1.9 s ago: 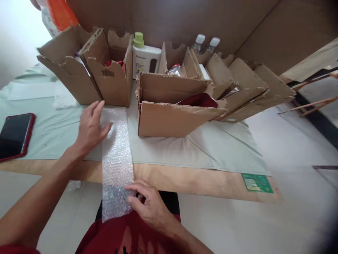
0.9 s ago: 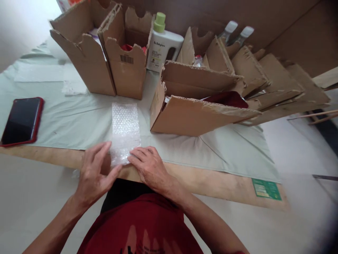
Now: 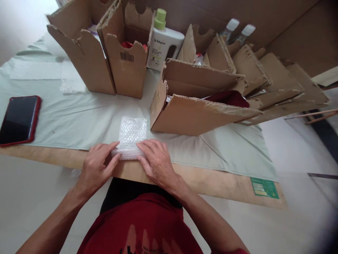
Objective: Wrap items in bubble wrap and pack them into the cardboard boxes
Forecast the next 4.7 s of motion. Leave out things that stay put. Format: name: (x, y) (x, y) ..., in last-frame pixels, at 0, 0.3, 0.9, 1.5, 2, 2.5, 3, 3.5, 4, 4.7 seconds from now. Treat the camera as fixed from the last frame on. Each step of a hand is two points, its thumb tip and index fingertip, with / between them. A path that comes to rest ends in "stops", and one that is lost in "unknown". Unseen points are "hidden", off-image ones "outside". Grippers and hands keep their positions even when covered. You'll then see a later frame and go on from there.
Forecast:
bubble wrap sheet: (132, 141) (133, 140) (133, 140) (156, 171) (331, 142) (237, 102) (211, 110) (196, 114) (176, 88) (176, 88)
cardboard box with red and white packets: (196, 104) (196, 104) (196, 104) (196, 104) (197, 114) (194, 117) (194, 116) (194, 114) (195, 111) (180, 98)
left hand: (118, 153)/(121, 143) (123, 155)/(125, 142) (118, 154)/(116, 146) (152, 175)/(154, 151) (178, 116)/(186, 115) (167, 120)/(182, 120) (167, 122)/(182, 121) (168, 120)/(186, 118) (152, 133)/(141, 98) (164, 123)/(146, 107)
right hand: (138, 156)/(133, 148) (138, 154)/(133, 149) (139, 144)/(135, 140) (162, 176)/(156, 164) (279, 152)/(279, 145) (235, 111)/(230, 110) (219, 117)/(221, 118) (205, 115)/(204, 117) (252, 133)/(255, 114) (213, 135)/(206, 124)

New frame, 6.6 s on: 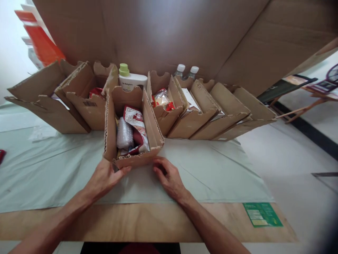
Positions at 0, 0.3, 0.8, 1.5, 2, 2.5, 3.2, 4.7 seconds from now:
cardboard box with red and white packets: (132, 131) (130, 126) (129, 92) stops
cardboard box with red snack bags: (91, 99) (91, 99) (91, 99) (87, 101) (85, 135) (120, 172) (152, 137) (159, 133)
left hand: (129, 164)/(125, 157) (125, 158)/(120, 151) (125, 142)/(124, 146) (120, 196)/(124, 194) (61, 199)/(58, 185) (90, 204)/(86, 188) (114, 185)/(116, 168) (54, 177)/(32, 160)
right hand: (156, 168)/(152, 165) (154, 172)/(148, 160) (156, 172)/(150, 167) (98, 115)/(91, 90) (88, 142)/(88, 141) (172, 216)/(175, 178) (167, 168)/(168, 157) (166, 165)/(169, 156)

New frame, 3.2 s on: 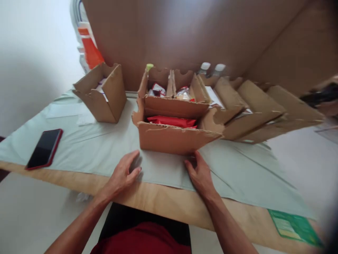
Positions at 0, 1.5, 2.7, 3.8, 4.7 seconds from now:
left hand: (139, 166)/(141, 153) (95, 153)/(82, 139) (62, 148)/(36, 135) (58, 143)/(28, 132) (80, 123)/(84, 125)
right hand: (186, 160)/(187, 151) (185, 158)/(188, 151) (183, 156)/(189, 153) stops

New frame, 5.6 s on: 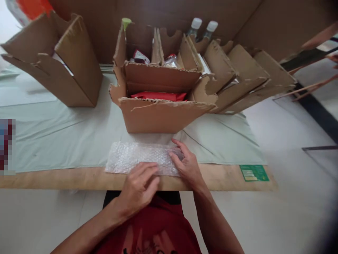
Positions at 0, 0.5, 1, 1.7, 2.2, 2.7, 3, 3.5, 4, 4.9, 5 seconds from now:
bubble wrap sheet: (143, 159) (155, 155) (162, 156) (158, 160) (160, 172) (173, 186) (156, 164) (154, 161) (162, 158) (157, 159) (154, 161)
left hand: (156, 176)/(162, 170) (148, 163)/(154, 147) (134, 156)/(139, 148) (130, 157)/(133, 145) (128, 163)/(121, 162) unknown
right hand: (169, 150)/(169, 139) (153, 160)/(145, 149) (197, 156)/(189, 150) (189, 159)/(183, 161) (198, 167)/(195, 164) (239, 184)/(231, 175) (189, 142)/(186, 137) (157, 170)/(157, 149) (181, 162)/(178, 147) (190, 192)/(185, 164) (189, 197)/(184, 172)

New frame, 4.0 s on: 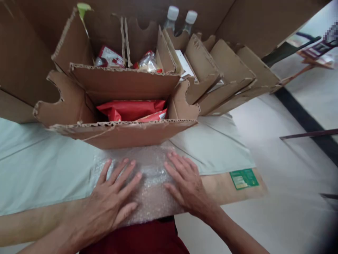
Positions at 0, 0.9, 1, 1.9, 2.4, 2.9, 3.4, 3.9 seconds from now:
bubble wrap sheet: (140, 182) (132, 184) (130, 184) (136, 185) (138, 180) (138, 182) stops
left hand: (134, 196)/(140, 174) (117, 235)/(125, 197) (113, 232)/(123, 203) (97, 196)/(94, 195) (101, 183)/(97, 183) (132, 199)/(137, 183) (155, 212)/(157, 182) (129, 208)/(125, 176)
right hand: (165, 182)/(161, 163) (177, 220)/(170, 184) (176, 223)/(169, 192) (180, 193)/(177, 185) (173, 180)/(177, 163) (170, 178)/(176, 162) (158, 193)/(159, 170) (139, 199)/(145, 167)

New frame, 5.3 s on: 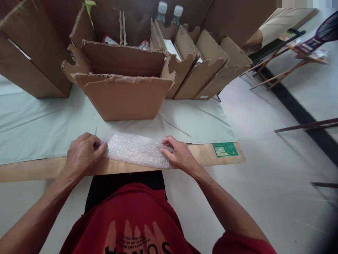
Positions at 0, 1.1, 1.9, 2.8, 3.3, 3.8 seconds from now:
bubble wrap sheet: (136, 150) (143, 165) (140, 150) (137, 143) (135, 141) (136, 137)
left hand: (103, 142)/(99, 148) (131, 189)/(140, 184) (130, 171)/(128, 153) (134, 154)/(136, 145) (131, 153)/(134, 146) (127, 151)/(125, 139)
right hand: (162, 149)/(161, 145) (152, 192)/(147, 187) (149, 176)/(141, 168) (147, 158)/(145, 154) (142, 148)/(139, 146) (142, 143)/(139, 141)

